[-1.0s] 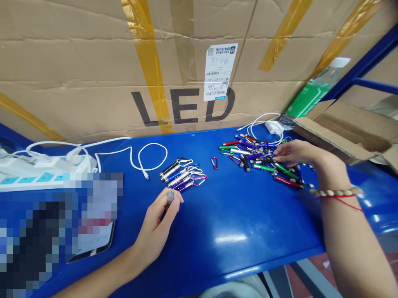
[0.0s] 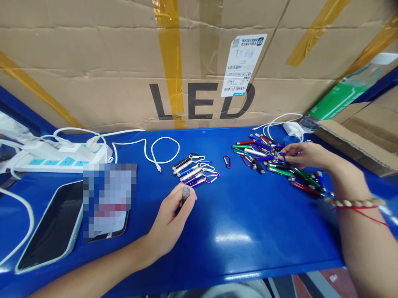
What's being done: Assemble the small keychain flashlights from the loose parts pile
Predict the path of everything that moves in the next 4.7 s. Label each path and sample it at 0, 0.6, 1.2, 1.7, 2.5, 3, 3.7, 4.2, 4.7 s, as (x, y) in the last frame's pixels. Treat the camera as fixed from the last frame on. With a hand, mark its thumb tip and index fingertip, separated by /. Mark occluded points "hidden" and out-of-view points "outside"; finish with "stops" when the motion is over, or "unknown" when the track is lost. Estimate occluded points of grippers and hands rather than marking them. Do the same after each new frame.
green flashlight body: (185, 195) (184, 195) (184, 194) (184, 193) (185, 193) (185, 194) (192, 201) (194, 202) (207, 201)
silver button battery: hidden hidden hidden hidden hidden hidden hidden (220, 171) (207, 195)
silver button battery: hidden hidden hidden hidden hidden hidden (235, 183) (227, 180) (227, 180)
left hand: (193, 191)/(198, 204) (192, 192)/(197, 205) (194, 190)/(197, 203) (194, 191)/(197, 203) (193, 190)/(196, 204) (195, 191)/(198, 204) (201, 200)/(202, 211) (198, 201)/(198, 214) (210, 203)/(212, 213)
right hand: (279, 159)/(280, 157) (276, 157)/(277, 156) (276, 155)/(276, 156) (282, 156)/(284, 157) (283, 165)/(283, 162) (283, 160)/(284, 162) (230, 191)/(231, 188) (219, 178)/(220, 173) (209, 196)/(204, 194)

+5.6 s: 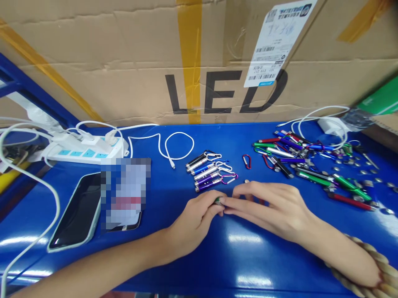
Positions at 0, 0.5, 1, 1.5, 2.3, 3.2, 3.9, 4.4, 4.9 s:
green flashlight body: (218, 201) (218, 202) (222, 206) (222, 205) (222, 203) (235, 180) (232, 185) (220, 213) (216, 210)
silver button battery: (222, 200) (223, 202) (227, 209) hidden hidden hidden hidden hidden hidden
left hand: (220, 201)/(227, 212) (219, 202)/(227, 212) (222, 204)/(228, 213) (206, 197)/(216, 195) (218, 205)/(215, 189) (219, 203)/(229, 194) (213, 202)/(228, 189) (225, 208)/(229, 198) (226, 207)/(223, 210)
right hand: (235, 204)/(224, 201) (240, 202)/(226, 201) (231, 207)/(227, 203) (232, 200)/(230, 185) (226, 203)/(222, 199) (236, 178)/(225, 163) (232, 189)/(234, 182) (226, 199)/(226, 205) (245, 188)/(243, 177)

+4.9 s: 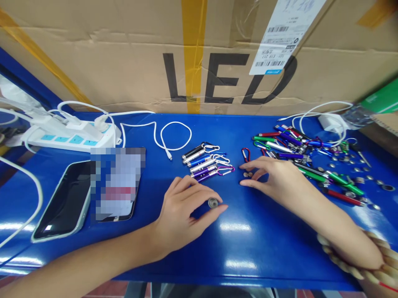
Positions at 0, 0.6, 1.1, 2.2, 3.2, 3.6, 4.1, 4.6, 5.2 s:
green flashlight body: (213, 203) (216, 196) (217, 200) (212, 194) (217, 200) (212, 197) (209, 199) stops
silver button battery: (246, 175) (229, 187) hidden hidden hidden hidden hidden hidden hidden
silver button battery: (250, 175) (250, 175) (250, 175) hidden (224, 197) hidden hidden hidden hidden
left hand: (224, 200)/(220, 203) (220, 195)/(222, 199) (222, 199)/(224, 204) (217, 195)/(218, 197) (218, 200)/(225, 206) (217, 198)/(224, 199) (215, 200)/(223, 201) (217, 199)/(223, 200) (220, 199)/(224, 199)
right hand: (242, 181)/(241, 170) (234, 189)/(229, 184) (237, 201)/(231, 196) (232, 197)/(228, 189) (230, 204)/(224, 203) (236, 180)/(232, 174) (307, 147)/(302, 141) (289, 144)/(286, 144) (267, 146)/(262, 138)

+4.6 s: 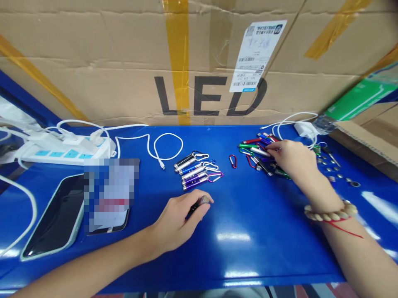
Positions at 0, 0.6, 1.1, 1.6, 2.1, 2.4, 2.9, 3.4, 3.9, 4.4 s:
green flashlight body: (199, 204) (199, 204) (203, 200) (204, 198) (208, 203) (209, 206) (206, 202) stops
small metal end cap: hidden (242, 150) (213, 194) (211, 197) (216, 203) (216, 206) (212, 203) (212, 200) (211, 197) (215, 201)
left hand: (205, 203)/(211, 204) (208, 202)/(213, 203) (206, 201)/(209, 210) (204, 200)/(210, 207) (209, 204)/(214, 211) (211, 207)/(218, 211) (208, 202)/(212, 203) (209, 202)/(214, 198) stops
right hand: (270, 150)/(268, 150) (247, 153)/(243, 146) (215, 194)/(212, 186) (215, 200)/(205, 193) (224, 201)/(217, 206) (220, 205)/(217, 209) (213, 203)/(214, 206) (210, 199)/(219, 208) (213, 203)/(215, 198) (217, 200)/(216, 204)

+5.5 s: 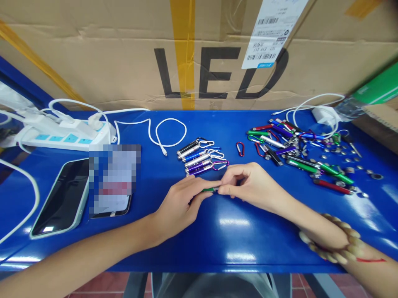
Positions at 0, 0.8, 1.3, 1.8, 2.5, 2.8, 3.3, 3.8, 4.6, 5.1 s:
green flashlight body: (208, 190) (208, 188) (207, 193) (211, 192) (209, 198) (210, 197) (214, 201) (207, 189) (196, 190) (196, 190)
purple flashlight body: (199, 168) (199, 168) (199, 168) (199, 168) (199, 168) (199, 168) (199, 168) (199, 168) (198, 178) (197, 185)
small metal end cap: (216, 190) (218, 187) (217, 195) (213, 191) (216, 196) (216, 196) (220, 201) (216, 179) (223, 177) (223, 177)
left hand: (210, 190)/(223, 187) (211, 189)/(220, 186) (211, 195)/(213, 199) (207, 190)/(211, 198) (210, 195)/(214, 200) (211, 196)/(215, 201) (215, 200)/(215, 204) (210, 190)/(215, 189) (171, 180)/(170, 181) (194, 183)/(196, 182)
right hand: (214, 189)/(222, 192) (230, 184)/(221, 189) (220, 194)/(220, 196) (210, 193)/(221, 197) (216, 205)/(219, 198) (217, 204)/(220, 198) (216, 209)/(221, 202) (221, 181)/(222, 182) (229, 166)/(221, 166) (216, 183)/(208, 169)

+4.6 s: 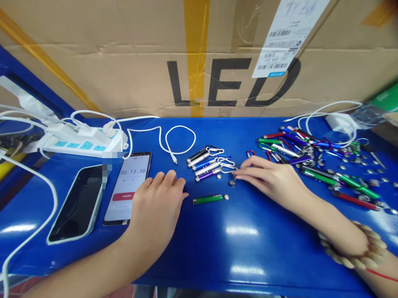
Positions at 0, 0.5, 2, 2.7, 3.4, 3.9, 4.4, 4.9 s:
purple flashlight body: (192, 195) (209, 196) (219, 204) (220, 208) (216, 202) (212, 203) (219, 205) (218, 201)
silver button battery: (219, 176) hidden (234, 203) hidden hidden hidden hidden hidden
silver button battery: (236, 178) (236, 178) (236, 178) (236, 178) (235, 177) (233, 177) (232, 204) hidden
left hand: (182, 188)/(181, 190) (208, 194)/(210, 193) (221, 206)/(229, 192) (220, 212)/(230, 199) (220, 202)/(229, 195) (219, 201)/(231, 194) (223, 205)/(231, 201) (220, 202)/(228, 194)
right hand: (241, 176)/(233, 175) (228, 194)/(220, 178) (240, 203)/(236, 203) (233, 216)/(229, 212) (240, 181)/(234, 179) (237, 179)/(234, 177) (239, 205)/(233, 204) (244, 193)/(237, 184)

